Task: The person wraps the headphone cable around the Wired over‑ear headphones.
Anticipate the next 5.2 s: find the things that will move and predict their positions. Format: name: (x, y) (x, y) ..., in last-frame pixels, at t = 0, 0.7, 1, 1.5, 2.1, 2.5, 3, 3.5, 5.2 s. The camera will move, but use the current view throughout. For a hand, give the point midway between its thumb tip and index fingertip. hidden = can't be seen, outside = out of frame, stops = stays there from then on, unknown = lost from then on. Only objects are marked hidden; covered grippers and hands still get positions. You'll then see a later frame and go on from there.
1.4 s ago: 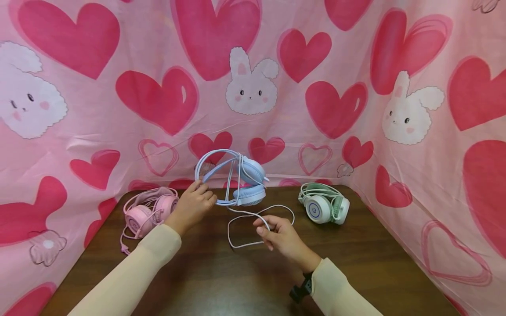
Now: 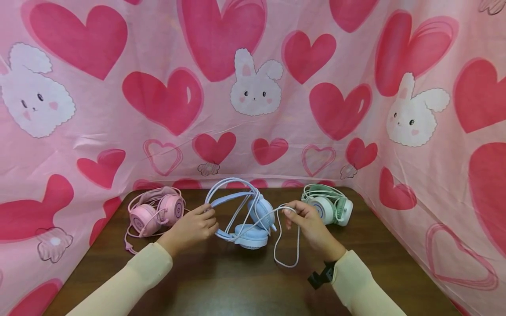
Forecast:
light blue wired over-ear headphones: (244, 214) (248, 225) (250, 229) (252, 234) (254, 239) (254, 239) (259, 243) (263, 245) (272, 229)
left hand: (212, 225) (215, 234) (216, 237) (216, 242) (217, 246) (217, 246) (219, 250) (221, 250) (233, 240)
right hand: (284, 214) (287, 209) (287, 207) (291, 206) (293, 205) (293, 203) (292, 202) (285, 202) (263, 213)

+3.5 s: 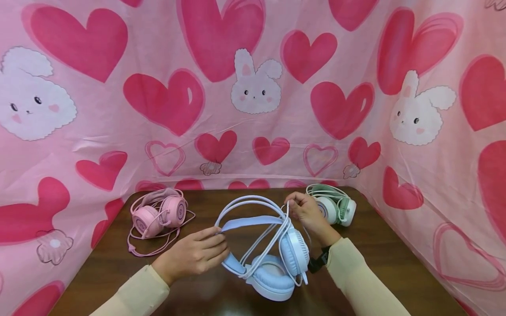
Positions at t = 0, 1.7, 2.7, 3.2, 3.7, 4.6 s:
light blue wired over-ear headphones: (265, 247) (273, 231) (269, 202) (264, 190) (258, 181) (249, 172)
left hand: (223, 253) (235, 243) (239, 224) (238, 215) (234, 207) (231, 199)
right hand: (287, 204) (265, 214) (248, 218) (250, 224) (249, 225) (249, 229)

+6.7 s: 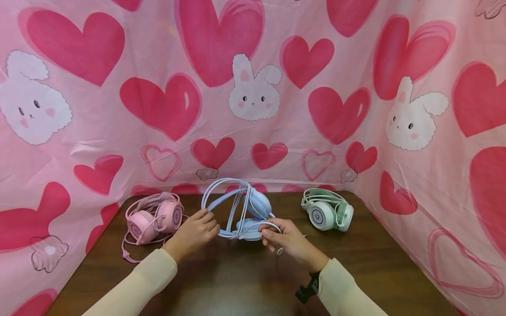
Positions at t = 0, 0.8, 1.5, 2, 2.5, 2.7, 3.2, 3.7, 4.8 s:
light blue wired over-ear headphones: (240, 211) (245, 226) (252, 237) (255, 239) (251, 241) (252, 245) (255, 247) (257, 250) (268, 251)
left hand: (214, 228) (217, 240) (222, 248) (222, 251) (217, 253) (217, 256) (219, 259) (220, 260) (226, 261)
right hand: (261, 235) (270, 223) (278, 220) (282, 219) (283, 221) (283, 221) (287, 219) (285, 217) (275, 218)

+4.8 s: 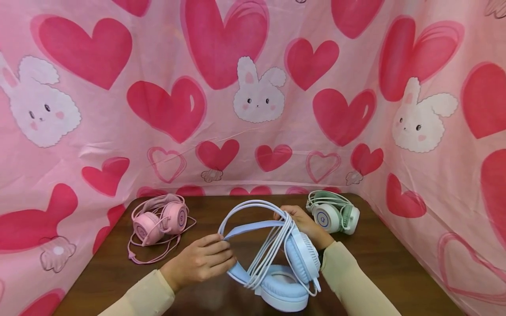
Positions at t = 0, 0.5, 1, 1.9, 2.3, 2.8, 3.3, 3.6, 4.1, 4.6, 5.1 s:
light blue wired over-ear headphones: (272, 254) (273, 245) (276, 230) (269, 203) (265, 195) (260, 188) (259, 188) (257, 192) (257, 202) (257, 208) (256, 212)
left hand: (231, 263) (235, 258) (244, 249) (241, 226) (239, 218) (237, 210) (237, 208) (234, 211) (232, 219) (233, 225) (235, 230)

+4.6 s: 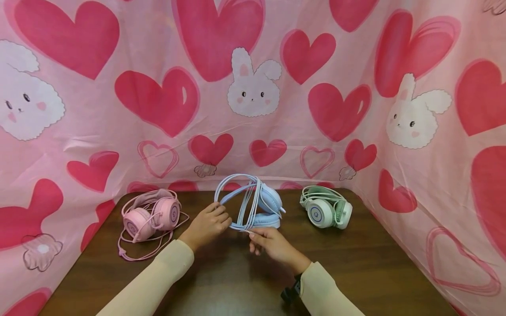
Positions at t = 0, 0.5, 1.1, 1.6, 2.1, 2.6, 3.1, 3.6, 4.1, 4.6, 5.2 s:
light blue wired over-ear headphones: (251, 205) (251, 208) (251, 212) (254, 216) (257, 215) (255, 218) (255, 226) (255, 227) (254, 230) (253, 230) (248, 232)
left hand: (227, 221) (229, 226) (233, 232) (235, 236) (237, 235) (232, 234) (231, 238) (228, 240) (225, 240) (220, 238) (215, 233)
right hand: (247, 238) (248, 230) (249, 223) (251, 221) (258, 221) (258, 224) (260, 218) (266, 212) (268, 212) (271, 216) (268, 225)

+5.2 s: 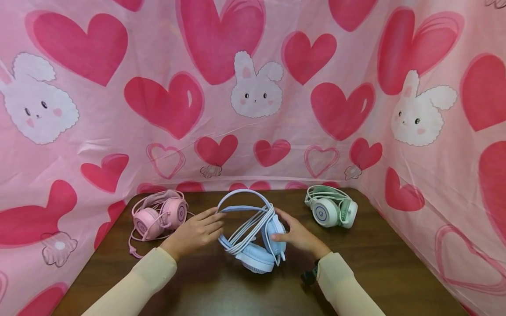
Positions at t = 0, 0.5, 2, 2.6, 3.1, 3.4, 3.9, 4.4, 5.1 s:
light blue wired over-ear headphones: (252, 231) (251, 229) (252, 223) (259, 216) (262, 214) (261, 213) (263, 210) stops
left hand: (219, 231) (219, 228) (216, 228) (199, 224) (179, 222) (168, 223) (161, 222) (145, 219) (139, 206)
right hand: (272, 223) (271, 222) (272, 220) (278, 216) (279, 213) (279, 211) (280, 209) (277, 207) (280, 205)

